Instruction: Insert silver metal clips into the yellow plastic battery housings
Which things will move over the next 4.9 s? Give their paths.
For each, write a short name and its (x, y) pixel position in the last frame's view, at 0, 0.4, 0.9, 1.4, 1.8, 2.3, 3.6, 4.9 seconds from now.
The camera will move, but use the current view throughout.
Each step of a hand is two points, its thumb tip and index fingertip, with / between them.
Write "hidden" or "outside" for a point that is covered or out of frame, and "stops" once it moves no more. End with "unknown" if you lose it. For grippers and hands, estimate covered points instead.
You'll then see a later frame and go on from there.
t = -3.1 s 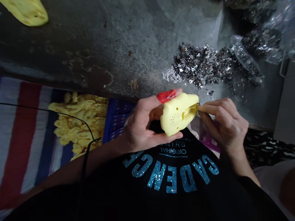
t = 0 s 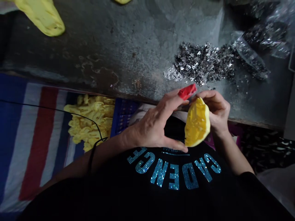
yellow plastic battery housing: (197, 123) (202, 135) (188, 132) (177, 98) (177, 106) (161, 107) (169, 110) (172, 112)
left hand: (187, 150)/(197, 95) (192, 151)/(200, 108) (184, 132)/(196, 109) (181, 118)/(175, 89) (174, 104)/(178, 89) (168, 137)/(157, 88) (173, 135)/(162, 97) (176, 134)/(166, 100)
right hand: (194, 110)/(197, 99) (201, 118)/(203, 105) (196, 118)/(199, 108) (181, 111)/(188, 107) (186, 105)/(188, 87) (180, 100)/(178, 98) (184, 105)/(187, 109) (182, 106)/(187, 107)

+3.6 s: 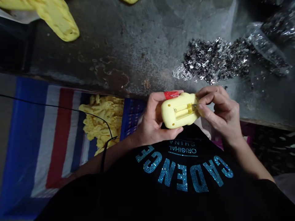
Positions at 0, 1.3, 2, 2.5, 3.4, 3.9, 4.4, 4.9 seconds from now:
yellow plastic battery housing: (180, 110) (184, 113) (184, 115) (185, 112) (207, 125) (211, 124) (195, 114) (164, 101)
left hand: (184, 136)/(174, 97) (188, 135)/(178, 101) (188, 135)/(181, 106) (189, 132)/(181, 102) (198, 157)/(214, 108) (204, 156)/(214, 117) (187, 147)/(194, 100) (154, 124)/(158, 84)
right hand: (196, 105)/(199, 110) (194, 106)/(199, 107) (191, 110)/(197, 109) (195, 112)/(198, 95) (210, 124)/(223, 103) (213, 129)/(236, 104) (200, 113)/(205, 91) (204, 79)/(203, 77)

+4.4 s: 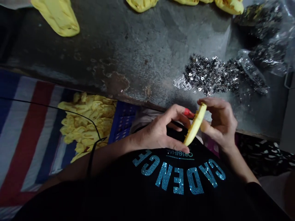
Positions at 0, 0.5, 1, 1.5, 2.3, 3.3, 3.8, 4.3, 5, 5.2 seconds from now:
yellow plastic battery housing: (195, 125) (167, 110) (171, 107) (172, 108) (178, 112) (180, 112) (184, 113) (188, 116) (182, 115) (182, 115)
silver metal clip: hidden hidden hidden hidden hidden hidden (206, 109) (207, 115) (191, 110) (190, 109)
left hand: (186, 156)/(196, 111) (156, 132)/(161, 93) (156, 119)/(166, 89) (158, 122)/(167, 91) (164, 121)/(173, 93) (165, 121)/(176, 95) (170, 122)/(180, 95) (175, 130)/(183, 99) (175, 127)/(182, 97) (176, 125)/(181, 97)
right hand: (199, 123)/(205, 104) (202, 90)/(201, 89) (205, 93)/(204, 92) (197, 99)/(198, 99) (202, 107)/(203, 107) (215, 109)/(213, 109) (208, 111)/(205, 110) (205, 118)/(205, 116) (195, 117)/(188, 113) (197, 118)/(187, 114)

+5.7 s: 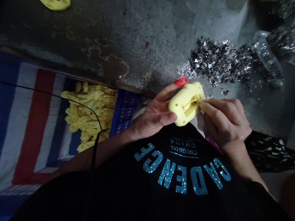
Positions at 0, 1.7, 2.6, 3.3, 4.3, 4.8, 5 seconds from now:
yellow plastic battery housing: (187, 104) (50, 110) hidden hidden hidden hidden hidden
yellow plastic battery housing: hidden outside (172, 94) (183, 100) (196, 104) (180, 89) (182, 93)
silver metal clip: hidden hidden hidden (218, 92) (218, 99) hidden hidden
left hand: (179, 114)/(185, 84) (59, 116)/(62, 119) (160, 86)/(155, 85) (177, 94)/(169, 94) (193, 105)/(178, 106) (173, 91)/(166, 92) (174, 94)/(168, 95)
right hand: (204, 112)/(195, 104) outside (223, 103)/(220, 97) (222, 95)/(220, 96) (219, 103)/(219, 104) (231, 98)/(229, 97) (214, 103)/(216, 102)

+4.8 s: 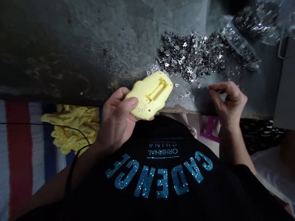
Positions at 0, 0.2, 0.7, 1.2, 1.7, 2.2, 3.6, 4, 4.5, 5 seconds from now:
yellow plastic battery housing: (149, 96) (153, 99) (158, 104) (162, 111) (161, 112) (161, 113) (170, 115) (180, 125) (185, 133) (175, 124)
silver metal clip: (193, 98) (193, 98) (194, 98) (184, 98) (179, 95) (180, 96) hidden hidden hidden hidden
left hand: (140, 99)/(134, 101) (143, 102)/(137, 104) (152, 107)/(144, 108) (157, 113)/(147, 114) (152, 116)/(146, 118) (155, 115)/(149, 117) (171, 136)/(159, 136) (179, 167)/(181, 111) (179, 178)/(193, 124) (174, 155)/(171, 132)
right hand: (208, 92)/(207, 91) (194, 100)/(196, 99) (195, 101)/(193, 98) (188, 102)/(186, 102) (183, 100)/(181, 100) (184, 103)/(178, 101) (178, 104)/(177, 94) (187, 111)/(189, 101) (193, 121)/(199, 105) unknown

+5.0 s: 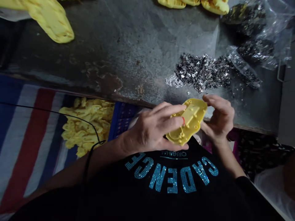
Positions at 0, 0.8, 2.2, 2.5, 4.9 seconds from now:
yellow plastic battery housing: (187, 122) (174, 124) (165, 108) (167, 109) (178, 113)
left hand: (183, 150)/(183, 127) (167, 118)/(165, 115) (166, 131)/(161, 94) (168, 132)/(163, 95) (177, 139)/(174, 106)

